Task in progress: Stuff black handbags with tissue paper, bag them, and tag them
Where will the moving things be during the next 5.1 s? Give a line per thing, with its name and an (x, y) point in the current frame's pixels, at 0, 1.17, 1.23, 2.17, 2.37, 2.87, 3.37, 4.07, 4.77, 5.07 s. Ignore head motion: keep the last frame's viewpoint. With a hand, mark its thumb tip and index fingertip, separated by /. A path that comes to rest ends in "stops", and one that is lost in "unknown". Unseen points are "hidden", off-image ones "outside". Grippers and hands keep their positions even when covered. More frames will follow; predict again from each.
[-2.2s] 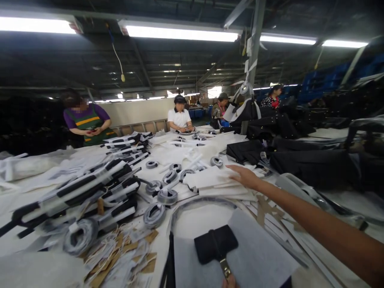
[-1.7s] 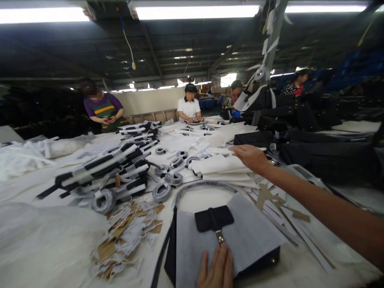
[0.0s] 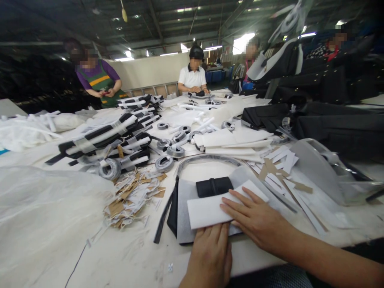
folded white foam pad: (225, 206) hidden hidden hidden (218, 207) (231, 201) (229, 208) (226, 205) (225, 208) (223, 208)
long white foam strip: hidden (225, 132) (225, 130) (233, 117) (261, 193) (263, 229) hidden hidden hidden hidden
right hand: (235, 219)/(221, 209) (203, 133)/(200, 131) (199, 131)/(197, 128) (241, 117)/(237, 114) (299, 176)/(281, 165) (269, 238)/(247, 229) (275, 233)/(259, 222) (267, 217)/(251, 208) (290, 225)/(276, 215) (290, 223)/(276, 210)

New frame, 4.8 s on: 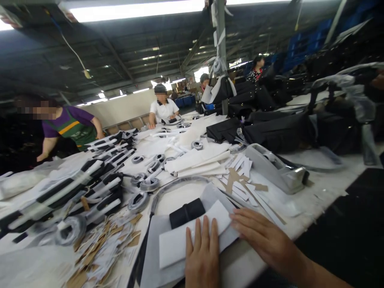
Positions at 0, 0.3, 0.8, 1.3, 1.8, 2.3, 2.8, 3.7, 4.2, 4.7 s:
black handbag with tissue cover: (191, 230) (189, 228) (188, 233) (184, 230) (182, 228) (181, 226) (176, 224) (167, 224) (166, 224) (175, 223)
folded white foam pad: (195, 234) (193, 234) (190, 240) (178, 240) (173, 239) (172, 234) (167, 232) (155, 230) (155, 228) (168, 227)
long white foam strip: hidden hidden hidden (233, 222) (222, 225) (213, 220) (208, 220) (188, 219) (190, 217) (198, 237)
translucent tissue strip: (289, 208) (289, 208) (289, 208) (289, 208) (282, 205) (283, 273) (227, 258) (215, 244) (207, 248) (202, 215)
left hand: (210, 242)/(214, 221) (209, 243)/(214, 222) (208, 250)/(215, 228) (194, 248)/(202, 227) (187, 245)/(196, 224) (185, 240)/(188, 217) (183, 239)/(185, 217) (172, 234)/(168, 211) (172, 233)/(169, 211) (178, 240)/(189, 218)
right hand: (244, 233)/(231, 226) (247, 229)/(240, 219) (236, 234)/(233, 230) (243, 218)/(237, 217) (281, 191)/(278, 194) (268, 244)/(263, 246) (229, 269)/(219, 239) (212, 271)/(216, 275) (212, 245)/(209, 217) unknown

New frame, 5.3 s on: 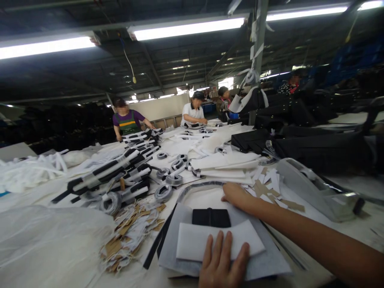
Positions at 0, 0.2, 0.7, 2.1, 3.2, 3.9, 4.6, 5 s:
translucent tissue strip: (224, 192) (221, 192) (220, 185) (219, 190) (239, 219) (237, 226) (239, 232) (244, 234)
left hand: (241, 257)/(247, 245) (242, 257)/(247, 246) (240, 260)/(248, 245) (242, 257)/(246, 243) (238, 263)/(245, 242) (238, 262)/(241, 242) (236, 259)/(236, 244) (235, 259)/(239, 239)
right hand: (219, 196)/(220, 192) (219, 196)/(220, 192) (221, 181)/(225, 181) (219, 182)/(218, 184) (244, 229)/(239, 233) (244, 229)/(233, 220) (258, 248)/(246, 246) (266, 261)/(249, 251)

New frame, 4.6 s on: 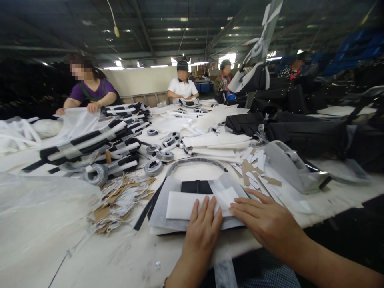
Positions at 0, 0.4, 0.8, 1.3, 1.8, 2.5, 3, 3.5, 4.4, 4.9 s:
translucent tissue strip: (226, 200) (230, 202) (229, 264) (228, 264) (252, 252) (217, 190) hidden hidden (246, 267) (254, 281)
left hand: (219, 222)/(221, 210) (218, 221)/(225, 206) (226, 230)/(236, 218) (226, 230)/(234, 217) (226, 227)/(234, 216) (228, 222)/(231, 217) unknown
right hand: (242, 213)/(230, 212) (247, 222)/(232, 216) (251, 230)/(237, 225) (238, 266)/(223, 259) (268, 269)/(255, 261) (217, 185)/(213, 187) unknown

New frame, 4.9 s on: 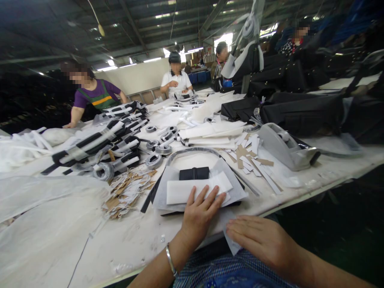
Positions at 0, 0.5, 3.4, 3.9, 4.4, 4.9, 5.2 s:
translucent tissue strip: (233, 238) (220, 190) (220, 182) (218, 184) stops
piece of clear tape: hidden hidden (318, 171) (222, 183) (216, 187) hidden hidden
right hand: (243, 240)/(227, 237) (218, 182)/(213, 186) (314, 181)/(308, 181) (223, 189)/(228, 191) (217, 184)/(218, 181) (214, 177)/(217, 166) (207, 170)/(202, 160)

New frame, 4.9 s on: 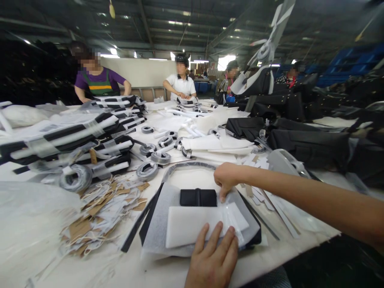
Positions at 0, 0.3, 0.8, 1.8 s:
folded white foam pad: (205, 225) (206, 227) (206, 227) (207, 216)
translucent tissue strip: (231, 220) (233, 222) (234, 225) (237, 210)
left hand: (236, 253)/(238, 241) (235, 256)/(239, 243) (235, 255)/(240, 241) (181, 249)/(190, 222)
right hand: (223, 205)/(227, 191) (218, 198)/(209, 181) (217, 207)/(209, 188) (248, 229)/(232, 223)

